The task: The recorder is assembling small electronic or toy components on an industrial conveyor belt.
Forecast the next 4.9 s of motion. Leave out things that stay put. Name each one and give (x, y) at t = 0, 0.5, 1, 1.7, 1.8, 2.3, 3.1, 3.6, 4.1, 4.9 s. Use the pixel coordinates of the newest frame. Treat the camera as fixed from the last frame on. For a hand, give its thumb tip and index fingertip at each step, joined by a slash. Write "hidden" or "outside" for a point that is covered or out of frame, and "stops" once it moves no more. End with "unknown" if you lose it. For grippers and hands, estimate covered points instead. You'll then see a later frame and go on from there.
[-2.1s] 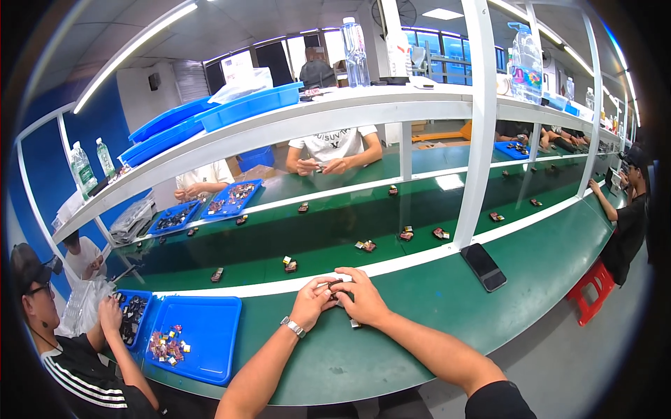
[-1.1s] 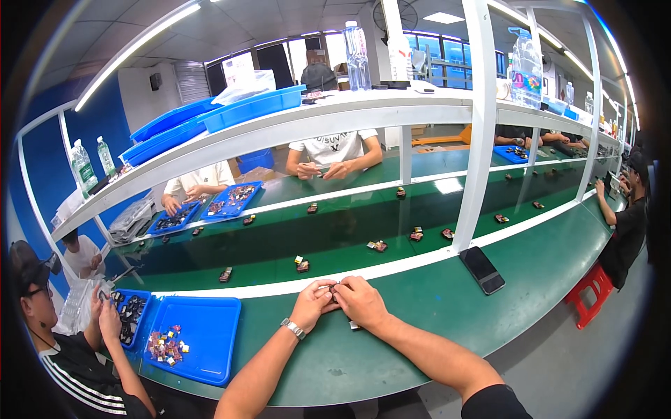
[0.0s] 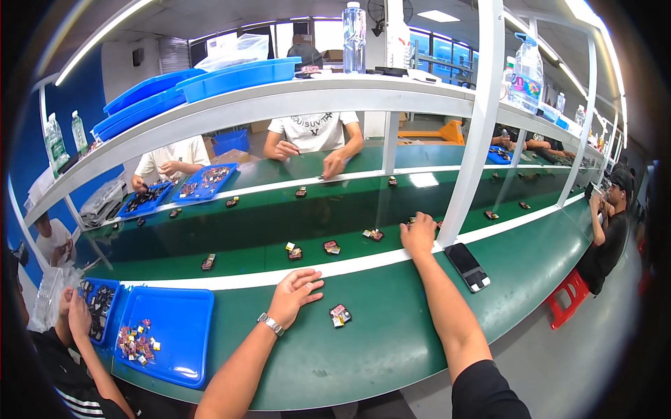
small black electronic module with battery: (410, 221) (398, 242) (351, 323) stops
small black electronic module with battery: (374, 235) (374, 235) (374, 235) (340, 291) (329, 302) (319, 301) stops
small black electronic module with battery: (295, 252) (295, 252) (295, 252) (295, 252) (295, 252) (295, 252) (316, 294) (320, 291) stops
left hand: (311, 284)/(314, 272) (308, 284)/(312, 275) (317, 285)/(321, 277) (310, 281)/(313, 274) (304, 279)/(308, 272) (293, 277)/(295, 270) (307, 279)/(315, 271) (307, 279)/(313, 268) (305, 280)/(309, 267) (311, 285)/(312, 269)
right hand: (404, 225)/(418, 215) (396, 248)/(404, 237) (392, 239)/(407, 219) (346, 294)/(348, 276) (338, 306)/(337, 287) (324, 272)/(333, 251) (322, 285)/(315, 266) (316, 281)/(316, 274) (318, 282)/(313, 274) (320, 286)/(318, 280)

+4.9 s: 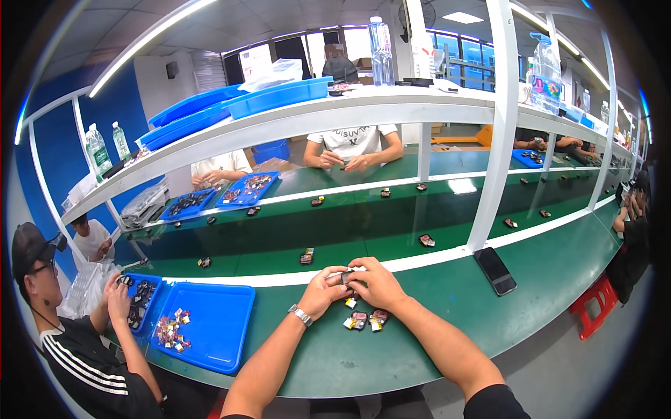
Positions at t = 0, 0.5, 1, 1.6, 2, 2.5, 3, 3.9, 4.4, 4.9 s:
small black electronic module with battery: (347, 278) (350, 280) (350, 279) (350, 279) (352, 277) (348, 278) (348, 277) (389, 253) (410, 239) (410, 239)
small black electronic module with battery: (306, 257) (306, 257) (306, 257) (306, 257) (306, 257) (306, 257) (306, 257) (306, 257) (294, 276) (290, 289)
left hand: (344, 284)/(346, 270) (345, 284)/(348, 272) (340, 282)/(344, 271) (341, 281)/(345, 272) (341, 281)/(344, 272) (340, 280)/(341, 270) (341, 280)/(343, 270) (327, 273)/(330, 267) (325, 267)/(331, 267) (332, 275)/(343, 267)
right hand: (353, 286)/(351, 280) (354, 289)/(352, 286) (350, 288)/(349, 283) (347, 288)/(344, 281) (347, 286)/(345, 280) (351, 282)/(351, 276) (350, 284)/(351, 280) (372, 248)/(383, 235) (352, 270)/(356, 247) (353, 289)/(341, 267)

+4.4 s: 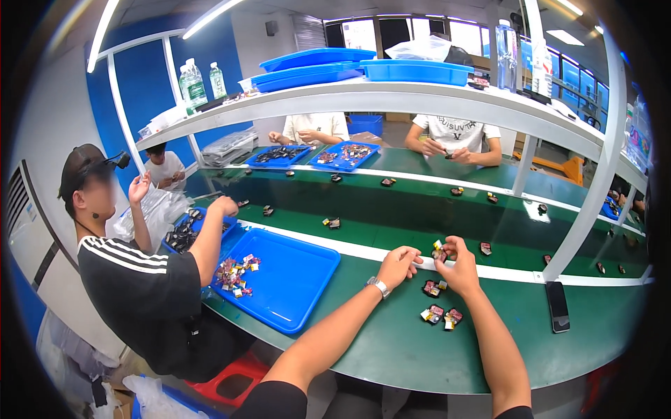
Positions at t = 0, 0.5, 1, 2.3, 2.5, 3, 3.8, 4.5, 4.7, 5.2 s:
small black electronic module with battery: (441, 252) (454, 267) (476, 267) (466, 266) (468, 268) (467, 268) (462, 267) (460, 267) (458, 267) (455, 265)
left hand: (415, 252)/(419, 253) (423, 262)/(433, 257) (425, 273)/(433, 263) (427, 273)/(432, 261) (426, 271)/(432, 260) (426, 269)/(431, 260) stops
right hand: (440, 262)/(450, 241) (438, 281)/(435, 256) (434, 279)/(436, 274) (430, 278)/(431, 274) (431, 277)/(432, 273) (430, 276)/(429, 271) (432, 275)/(430, 269) (432, 274)/(430, 269) (432, 274)/(430, 269) (435, 271)/(434, 263)

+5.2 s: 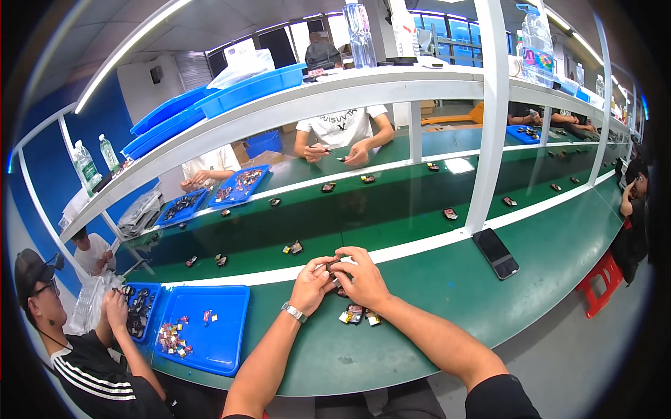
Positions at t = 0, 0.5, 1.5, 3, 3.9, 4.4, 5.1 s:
small black electronic module with battery: (331, 270) (330, 272) (338, 254) (417, 225) stops
small black electronic module with battery: (295, 248) (295, 248) (295, 248) (328, 279) (334, 279) stops
left hand: (329, 270)/(331, 259) (331, 271)/(332, 260) (322, 262)/(320, 249) (336, 275)/(341, 264) (339, 281)/(343, 267) (338, 277)/(342, 265) (337, 274)/(342, 265)
right hand: (340, 273)/(335, 266) (339, 274)/(338, 269) (349, 255)/(348, 244) (349, 283)/(346, 275) (346, 286)/(345, 281) (344, 282)/(342, 276) (345, 281)/(342, 275)

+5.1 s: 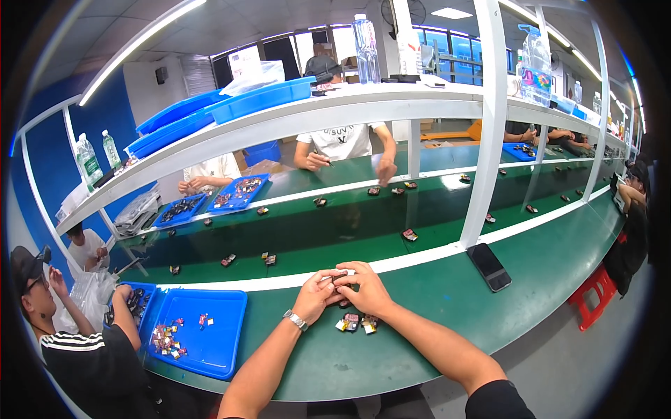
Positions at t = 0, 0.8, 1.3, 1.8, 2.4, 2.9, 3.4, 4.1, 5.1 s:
small black electronic module with battery: (344, 303) (344, 303) (344, 303) (344, 303) (342, 299) (342, 280) (339, 283) (344, 289) (344, 288)
small black electronic module with battery: (337, 281) (334, 280) (337, 281) (329, 256) (430, 229) stops
left hand: (334, 283)/(338, 274) (332, 280)/(334, 271) (335, 282)/(337, 271) (314, 272)/(311, 257) (329, 282)/(331, 277) (334, 279)/(337, 268) (335, 280)/(338, 274) (340, 285)/(343, 278) (341, 289)/(344, 280)
right hand: (341, 290)/(338, 284) (339, 285)/(338, 280) (344, 287)/(340, 279) (335, 260)/(334, 248) (358, 300)/(337, 281) (343, 287)/(347, 270) (347, 284)/(342, 277) (351, 288)/(349, 285) (350, 292)/(348, 289)

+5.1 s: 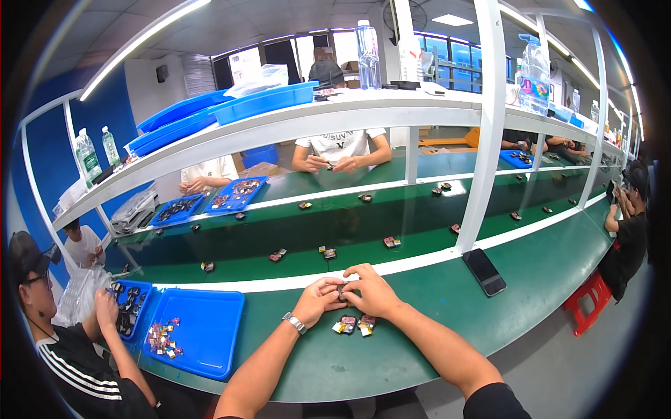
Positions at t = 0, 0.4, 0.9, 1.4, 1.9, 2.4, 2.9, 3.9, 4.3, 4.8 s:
small black electronic module with battery: (343, 291) (341, 291) (340, 289) (340, 288) (340, 288) (340, 288) (337, 287) (342, 252) (350, 252) (350, 252)
small black electronic module with battery: (328, 252) (328, 252) (328, 252) (328, 252) (328, 252) (328, 252) (328, 252) (328, 252) (375, 244) (336, 289)
left hand: (338, 293)/(341, 284) (335, 291)/(339, 282) (333, 290)/(335, 281) (332, 290)/(334, 281) (333, 289)/(335, 280) (331, 289)/(334, 280) (331, 287)/(334, 278) (326, 281)/(323, 266) (327, 281)/(328, 271) (324, 278)/(336, 281)
right hand: (348, 296)/(346, 293) (343, 295)/(343, 291) (339, 295)/(337, 290) (338, 294)/(336, 289) (338, 295)/(334, 290) (338, 294)/(334, 288) (342, 291)/(340, 286) (339, 262)/(341, 250) (378, 248)/(394, 236) (353, 295)/(342, 265)

